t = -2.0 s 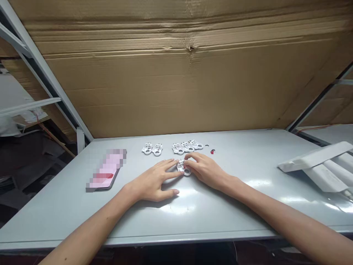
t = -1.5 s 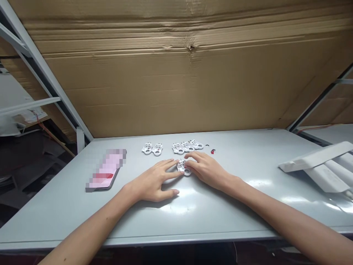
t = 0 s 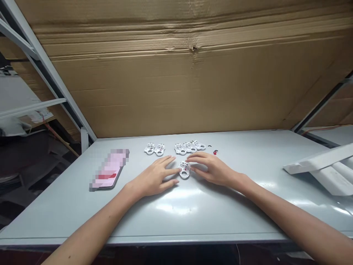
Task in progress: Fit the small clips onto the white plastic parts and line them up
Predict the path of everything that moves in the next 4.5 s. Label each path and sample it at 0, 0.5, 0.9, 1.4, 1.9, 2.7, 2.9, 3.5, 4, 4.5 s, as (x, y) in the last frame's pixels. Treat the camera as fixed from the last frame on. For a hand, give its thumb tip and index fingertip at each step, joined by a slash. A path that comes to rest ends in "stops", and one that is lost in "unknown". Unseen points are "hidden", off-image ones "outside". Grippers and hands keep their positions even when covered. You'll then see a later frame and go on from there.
white plastic part with ring hole: (185, 170) (175, 162) (171, 159) (170, 153) (168, 150) stops
white plastic part with ring hole: (180, 149) (180, 149) (180, 149) (180, 149) (180, 149) (180, 155) (180, 162) stops
small red clip: (215, 152) (215, 152) (215, 152) (215, 152) (215, 152) (215, 152) (215, 152) (215, 151) (213, 150) (193, 154)
left hand: (178, 183)/(182, 172) (172, 174)/(173, 166) (175, 174)/(175, 169) (173, 172)/(175, 158) (174, 170)/(172, 154) (174, 174)/(176, 160) (177, 180)/(179, 163) (180, 185)/(183, 167) stops
right hand: (192, 168)/(184, 164) (190, 170)/(182, 161) (190, 172)/(182, 166) (190, 173)/(184, 170) (190, 173)/(183, 170) (186, 179)/(179, 167) (190, 176)/(182, 172) (216, 153)/(214, 153) (214, 153)/(215, 154) (194, 157)/(190, 154)

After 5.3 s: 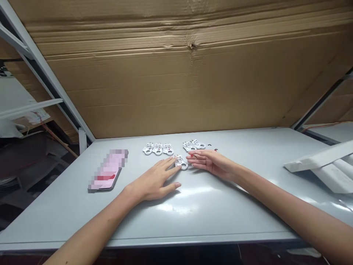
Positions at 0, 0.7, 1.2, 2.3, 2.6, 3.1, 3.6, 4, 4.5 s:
white plastic part with ring hole: (182, 162) (182, 162) (186, 167) (183, 163) (183, 161) (180, 154) (178, 149) stops
small red clip: (190, 155) (189, 158) (187, 163) hidden hidden hidden hidden hidden hidden
right hand: (195, 152)/(189, 154) (190, 157)/(188, 157) (190, 164)/(188, 166) (193, 166)/(184, 161) (193, 169)/(186, 164) (194, 170)/(186, 166) (194, 171)/(186, 167) (191, 170)/(187, 153) (192, 170)/(187, 166)

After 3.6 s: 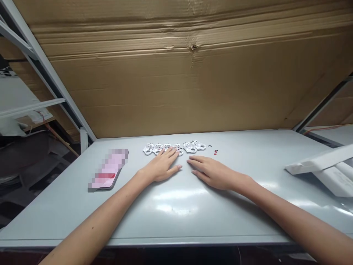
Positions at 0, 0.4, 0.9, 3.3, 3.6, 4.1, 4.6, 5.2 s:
white plastic part with ring hole: (190, 148) (189, 148) (190, 154) (179, 167) stops
small red clip: (216, 153) (216, 153) (216, 153) (215, 153) (209, 157) (208, 153) (206, 151) (201, 150)
left hand: (182, 167)/(180, 153) (182, 173)/(181, 161) (179, 176)/(182, 163) (178, 182)/(184, 171) unknown
right hand: (193, 171)/(186, 168) (190, 170)/(187, 154) (192, 170)/(187, 166) (217, 153)/(216, 154) (212, 159)/(209, 165) (210, 154)/(204, 156) (210, 153)/(204, 152) (200, 152)/(197, 148)

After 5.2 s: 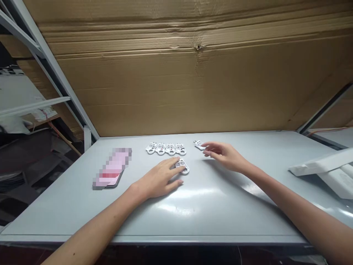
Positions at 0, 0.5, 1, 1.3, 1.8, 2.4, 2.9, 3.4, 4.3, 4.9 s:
small red clip: (205, 149) (196, 154) (196, 157) (195, 159) (196, 157) (196, 158) (195, 157) stops
left hand: (182, 182)/(187, 169) (181, 182)/(187, 169) (181, 181)/(187, 170) (181, 181)/(186, 169) (181, 182)/(186, 169) (181, 183)/(186, 169) (185, 189)/(187, 167) (184, 184)/(184, 166) stops
right hand: (204, 151)/(200, 148) (197, 160)/(192, 150) (197, 158)/(193, 158) (197, 162)/(190, 156) (197, 157)/(195, 160) (197, 158)/(191, 156) (196, 158)/(191, 159) (198, 158)/(193, 156) (193, 169)/(184, 166) (197, 155)/(195, 160)

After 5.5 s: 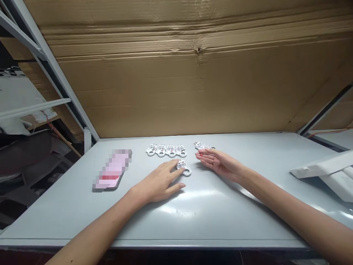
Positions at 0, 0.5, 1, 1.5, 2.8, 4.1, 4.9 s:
small red clip: (199, 152) (197, 157) (199, 158) (202, 152) (198, 156) (197, 157) (194, 164)
left hand: (183, 186)/(186, 171) (184, 187)/(186, 171) (181, 183)/(183, 170) (182, 185)/(185, 172) (182, 187)/(184, 172) (182, 187)/(185, 172) (186, 195)/(193, 178)
right hand: (204, 149)/(200, 150) (199, 158)/(196, 159) (198, 158)/(198, 162) (206, 150)/(203, 152) (200, 157)/(196, 160) (200, 158)/(196, 163) (196, 164)/(193, 167)

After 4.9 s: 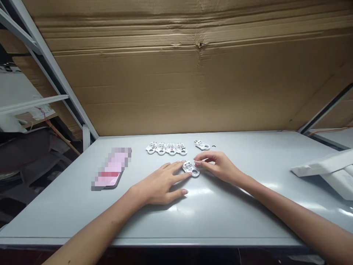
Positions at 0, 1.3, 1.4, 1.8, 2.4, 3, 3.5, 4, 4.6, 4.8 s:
white plastic part with ring hole: (191, 169) (191, 169) (191, 170) (195, 157) (193, 152) (190, 148) stops
left hand: (187, 194)/(194, 176) (183, 187)/(189, 171) (181, 183)/(185, 169) (181, 179)/(186, 168) (182, 180)/(186, 170) (180, 175)/(182, 165) (162, 158)/(156, 152) (168, 161)/(164, 151) (173, 165)/(169, 154) (174, 168)/(171, 155)
right hand: (197, 162)/(194, 165) (197, 176)/(186, 164) (196, 180)/(184, 164) (198, 163)/(191, 154) (196, 169)/(190, 163) (192, 166)/(187, 155) (193, 161)/(185, 152) (205, 153)/(195, 142) (203, 151)/(198, 140) (204, 151)/(200, 137)

